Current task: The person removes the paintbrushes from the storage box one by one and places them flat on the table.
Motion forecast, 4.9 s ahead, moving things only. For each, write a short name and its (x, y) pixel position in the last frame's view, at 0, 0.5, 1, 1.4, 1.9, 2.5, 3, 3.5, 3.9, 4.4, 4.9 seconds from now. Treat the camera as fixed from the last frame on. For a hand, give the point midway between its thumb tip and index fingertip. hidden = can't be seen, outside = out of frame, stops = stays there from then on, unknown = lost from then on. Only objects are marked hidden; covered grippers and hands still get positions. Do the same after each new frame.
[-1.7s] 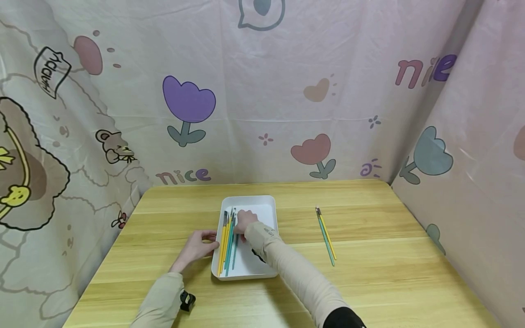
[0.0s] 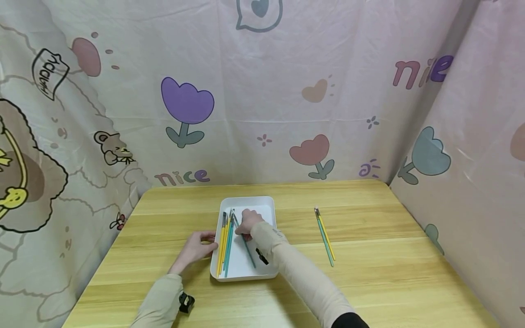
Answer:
thin teal paintbrush: (244, 240) (245, 234) (245, 228) (246, 224) (251, 220) (265, 216) (277, 216) (291, 220) (300, 223) (306, 226) (311, 227)
right hand: (234, 233) (234, 229) (235, 223) (237, 219) (244, 214) (259, 211) (272, 213) (285, 215) (295, 218) (300, 220) (306, 222)

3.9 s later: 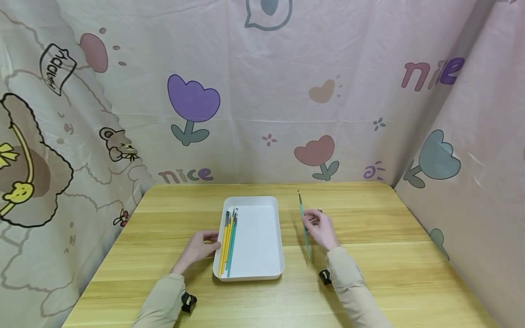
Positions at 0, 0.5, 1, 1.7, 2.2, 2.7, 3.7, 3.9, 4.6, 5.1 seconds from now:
thin teal paintbrush: (304, 224) (310, 227) (316, 229) (321, 233) (322, 235) stops
right hand: (299, 219) (304, 221) (310, 223) (315, 225) (316, 229) (317, 233) (319, 234) (320, 234) (318, 232) (312, 227)

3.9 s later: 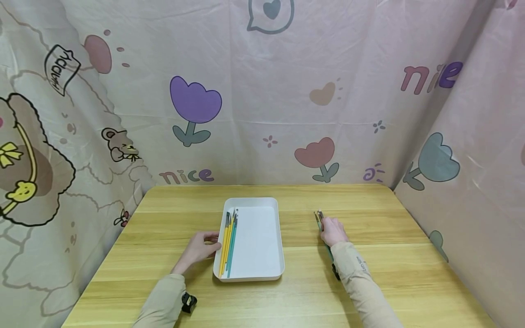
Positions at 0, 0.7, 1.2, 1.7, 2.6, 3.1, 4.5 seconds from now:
right hand: (320, 235) (318, 233) (312, 228) (305, 226) (286, 226) (278, 225) (247, 226)

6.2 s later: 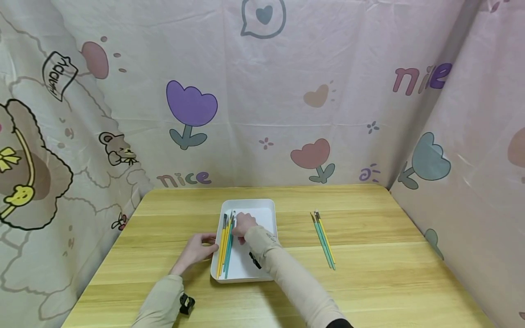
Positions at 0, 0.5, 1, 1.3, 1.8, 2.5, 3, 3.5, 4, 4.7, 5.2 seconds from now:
long teal paintbrush with pale bristles: (230, 246) (230, 246) (230, 246) (234, 246) (238, 245) (241, 242) (242, 237) (243, 232) (246, 229) (263, 225) (287, 226)
right hand: (229, 235) (229, 235) (227, 233) (227, 234) (227, 233) (229, 229) (228, 226) (229, 221) (234, 217) (252, 213) (278, 212)

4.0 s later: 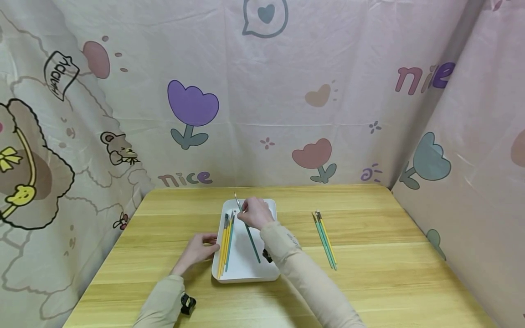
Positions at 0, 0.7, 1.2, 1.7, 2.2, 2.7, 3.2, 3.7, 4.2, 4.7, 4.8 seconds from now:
long teal paintbrush with pale bristles: (248, 229) (264, 225) (288, 225) (310, 227) (316, 228) (316, 232) (317, 235) (318, 237) stops
right hand: (235, 217) (254, 213) (280, 212) (302, 211) (309, 213) (310, 219) (310, 225) (311, 228) stops

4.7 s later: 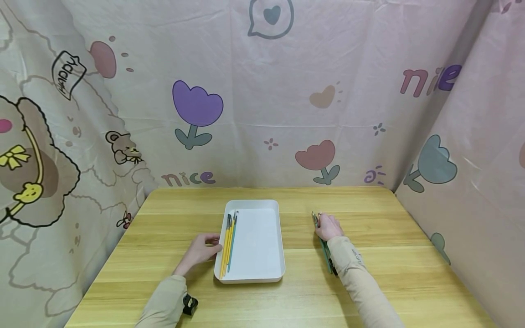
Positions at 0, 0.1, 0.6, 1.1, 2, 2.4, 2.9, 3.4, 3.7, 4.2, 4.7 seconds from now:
right hand: (315, 232) (316, 232) (315, 231) (313, 229) (303, 222) (297, 219) (290, 218) (280, 218) (273, 218) (263, 219) (255, 219)

